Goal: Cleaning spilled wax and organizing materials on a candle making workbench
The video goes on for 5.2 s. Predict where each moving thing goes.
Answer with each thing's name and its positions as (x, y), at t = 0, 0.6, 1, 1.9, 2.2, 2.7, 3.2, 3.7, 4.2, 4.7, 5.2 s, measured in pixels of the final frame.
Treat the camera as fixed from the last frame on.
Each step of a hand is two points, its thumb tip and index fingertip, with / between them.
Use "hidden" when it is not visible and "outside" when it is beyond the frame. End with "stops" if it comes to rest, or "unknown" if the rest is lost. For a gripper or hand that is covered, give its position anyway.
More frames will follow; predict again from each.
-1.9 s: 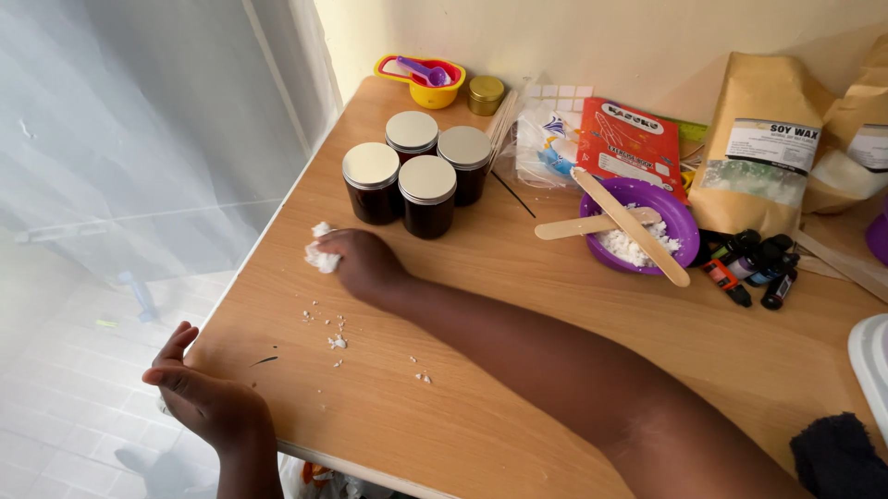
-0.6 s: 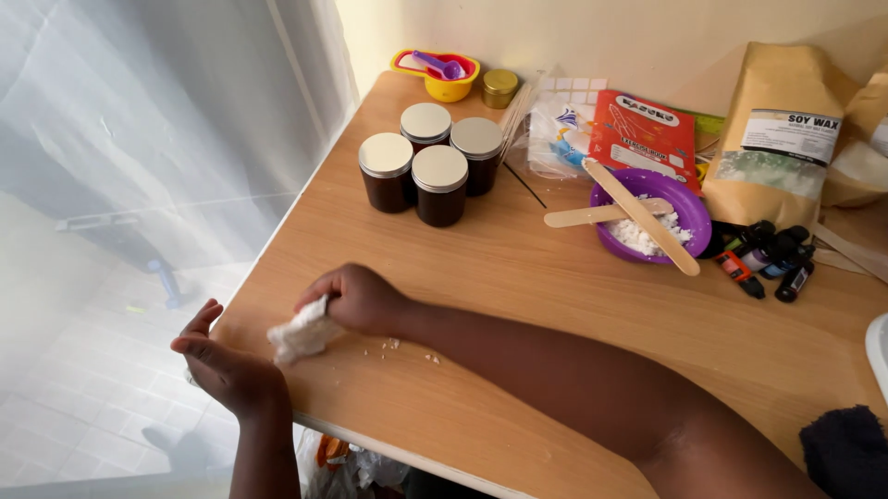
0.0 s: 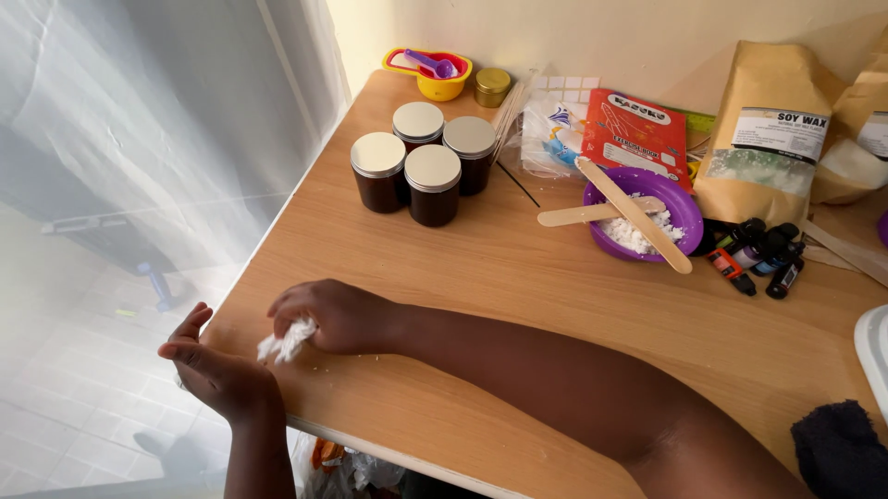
crumpled white tissue: (286, 341) (408, 349) (433, 271) (435, 386) (417, 362) (465, 313) (484, 294) (342, 330) (346, 392) (629, 407) (481, 371)
left hand: (163, 356)/(208, 311) (157, 360)/(207, 314) (162, 358)/(209, 314) (264, 341)/(297, 310) (255, 345)/(293, 312) (256, 338)/(297, 307) (141, 374)/(189, 332) (117, 398)/(180, 335) (116, 392)/(185, 336) (126, 383)/(179, 334) (513, 415)/(506, 377)
right hand: (318, 330)/(279, 337) (414, 350)/(397, 359) (432, 274)/(421, 260) (439, 391)/(416, 374) (432, 359)/(409, 358) (458, 311)/(459, 305) (474, 327)/(495, 313) (357, 352)/(357, 362) (347, 402)/(353, 391) (653, 431)/(625, 408) (518, 427)/(509, 433)

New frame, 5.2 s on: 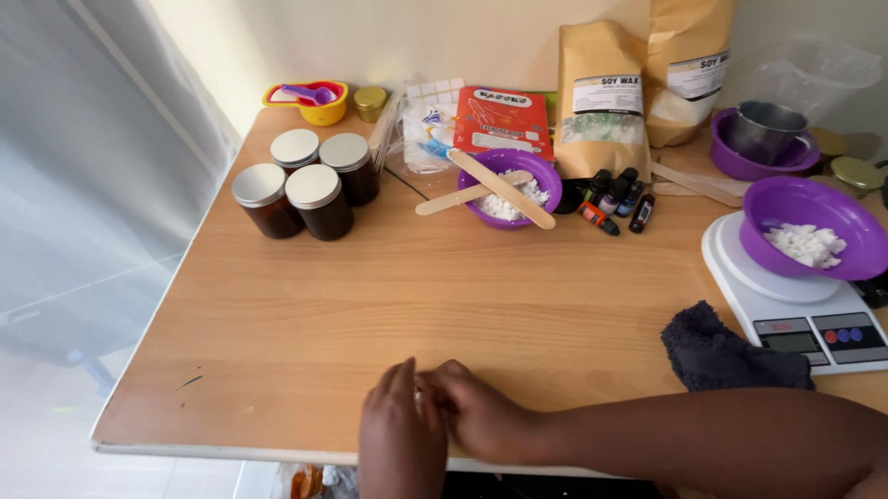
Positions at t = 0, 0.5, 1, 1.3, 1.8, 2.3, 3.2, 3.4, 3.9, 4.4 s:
crumpled white tissue: (393, 362) (275, 366) (207, 263) (239, 235) (230, 249) stops
dark navy cloth: (728, 363) (728, 363) (728, 363) (728, 363) (672, 370) (633, 404) outside outside (705, 404) (651, 366)
left hand: (421, 392)/(411, 360) (290, 405)/(286, 370) (203, 298)/(221, 259) (233, 276)/(229, 214) (343, 285)/(344, 265) (563, 403)/(551, 373) (709, 423)/(702, 350) (634, 307)/(620, 294) (559, 357)/(592, 337) (730, 407)/(655, 340)
right hand: (423, 400)/(415, 408) (578, 357)/(559, 320) (729, 356)/(702, 336) (762, 374)/(730, 358) (587, 390)/(576, 340) (637, 391)/(638, 376) outside outside (671, 321)/(649, 290) (646, 412)/(660, 358)

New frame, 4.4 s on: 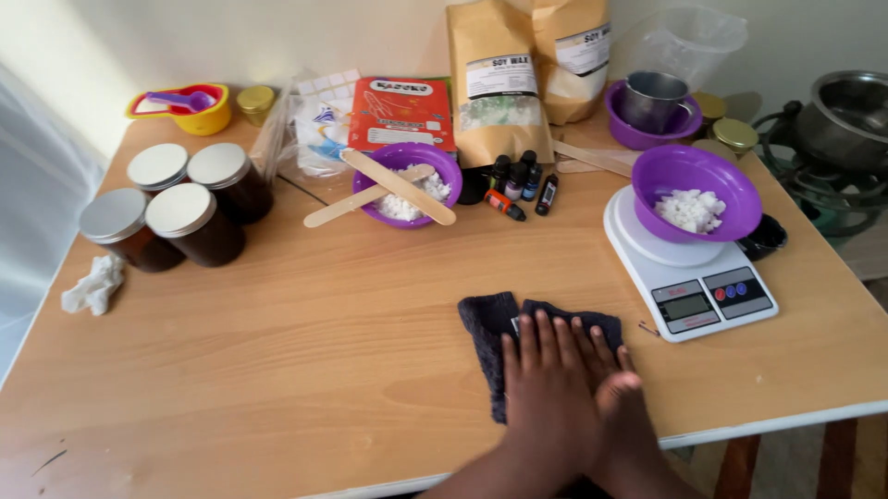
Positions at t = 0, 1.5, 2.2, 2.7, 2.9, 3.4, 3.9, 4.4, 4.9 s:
dark navy cloth: (538, 349) (375, 399) (607, 315) (522, 277) (468, 292) (311, 272) (300, 269) (395, 360) (576, 368)
left hand: (627, 374)/(559, 318) (434, 405)/(384, 361) (640, 342)/(625, 294) (557, 285)/(539, 250) (502, 302)/(488, 262) (347, 265)/(337, 237) (334, 249)/(311, 231) (441, 362)/(405, 312) (624, 413)/(590, 337)
right hand: (562, 387)/(569, 333) (419, 459)/(387, 380) (590, 376)/(608, 312) (517, 322)/(529, 267) (461, 340)/(477, 277) (311, 309)/(331, 258) (310, 299)/(302, 246) (411, 415)/(392, 340) (570, 450)/(581, 369)

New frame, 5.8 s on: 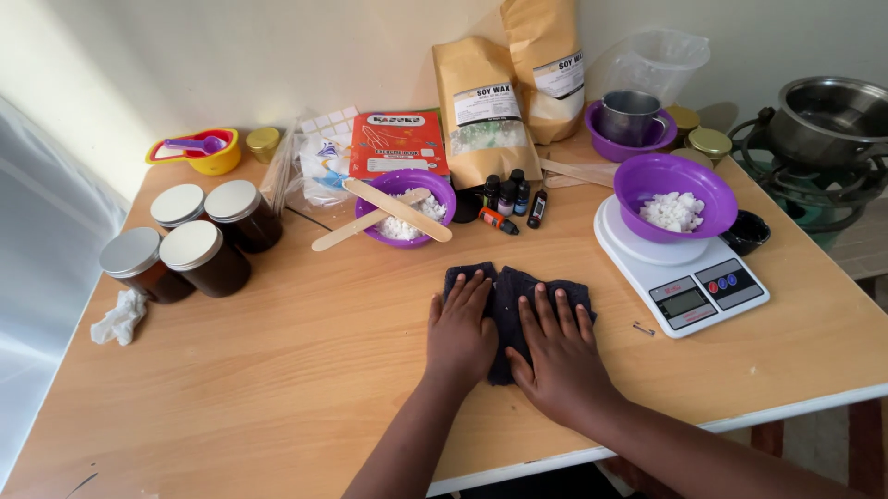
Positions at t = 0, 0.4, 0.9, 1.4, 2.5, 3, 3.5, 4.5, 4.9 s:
dark navy cloth: (513, 319) (490, 313) (330, 336) (287, 400) (487, 340) (303, 347) (271, 418) (517, 331) (501, 296)
left hand: (486, 321)/(488, 281) (496, 314)/(491, 283) (329, 340)/(323, 306) (335, 411)/(282, 391) (517, 331)/(509, 297) (326, 321)/(312, 304) (308, 395)/(263, 375) (510, 296)/(522, 278) (503, 252)/(498, 232)
right hand: (510, 353)/(522, 300) (467, 362)/(485, 298) (309, 383)/(318, 317) (331, 457)/(282, 407) (494, 434)/(489, 358) (310, 437)/(320, 371) outside/(282, 424) (483, 375)/(500, 303) (459, 313)/(475, 260)

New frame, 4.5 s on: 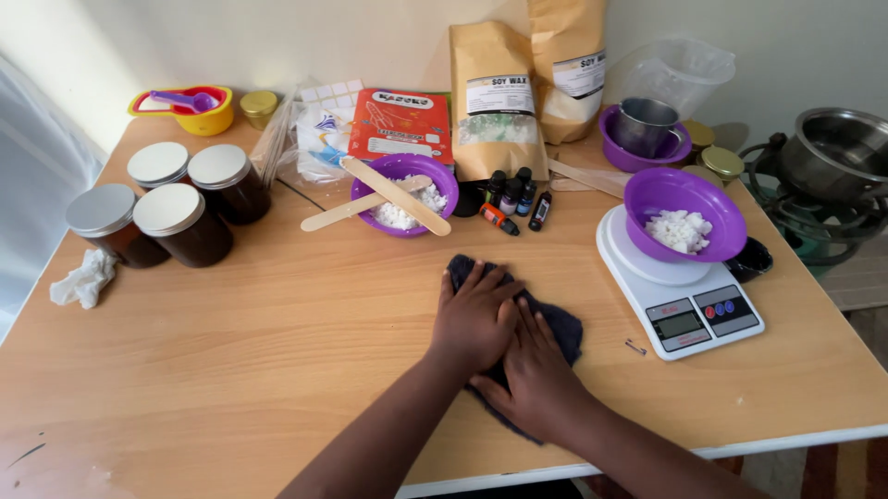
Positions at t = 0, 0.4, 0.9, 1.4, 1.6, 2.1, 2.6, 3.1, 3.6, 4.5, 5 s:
dark navy cloth: (513, 340) (500, 301) (493, 320) (381, 361) (349, 330) (319, 272) (317, 280) (403, 326) (532, 395) (229, 375) (309, 364)
left hand: (510, 302)/(523, 284) (507, 256)/(503, 233) (509, 334)/(497, 278) (390, 364)/(376, 308) (353, 330)/(344, 278) (330, 245)/(315, 216) (332, 256)/(305, 231) (420, 327)/(390, 277) (556, 424)/(531, 347) (229, 354)/(206, 310) (329, 347)/(293, 306)
right hand: (473, 381)/(498, 309) (454, 315)/(476, 260) (446, 384)/(470, 305) (333, 452)/(350, 337) (296, 411)/(315, 309) (268, 312)/(291, 241) (296, 328)/(292, 260) (384, 407)/(376, 318) (502, 460)/(513, 394) (182, 464)/(183, 347) (302, 447)/(282, 346)

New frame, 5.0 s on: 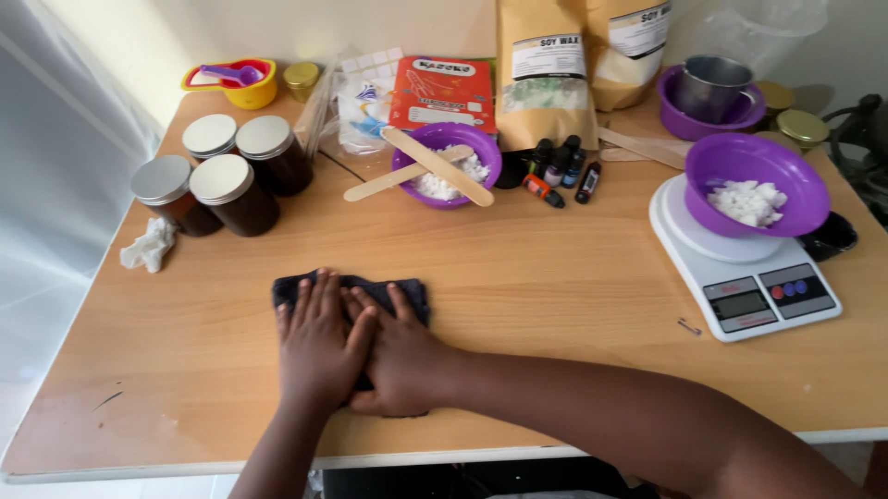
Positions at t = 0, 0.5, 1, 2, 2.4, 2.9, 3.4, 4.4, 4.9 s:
dark navy cloth: (351, 330) (601, 340) (622, 325) (454, 311) (303, 321) (320, 394) (145, 396) (200, 376) (200, 345)
left hand: (370, 314)/(335, 274) (630, 355)/(597, 287) (637, 314)/(626, 262) (459, 316)/(458, 262) (316, 302)/(285, 275) (301, 408)/(294, 355) (101, 393)/(113, 350) (180, 341)/(166, 305) (155, 312)/(136, 297)
right hand: (345, 407)/(326, 311) (560, 416)/(575, 330) (549, 371)/(591, 294) (390, 374)/(420, 292) (293, 393)/(272, 309) (301, 498)/(282, 404) (103, 498)/(100, 391) (312, 491)/(278, 408) (297, 396)/(310, 315)

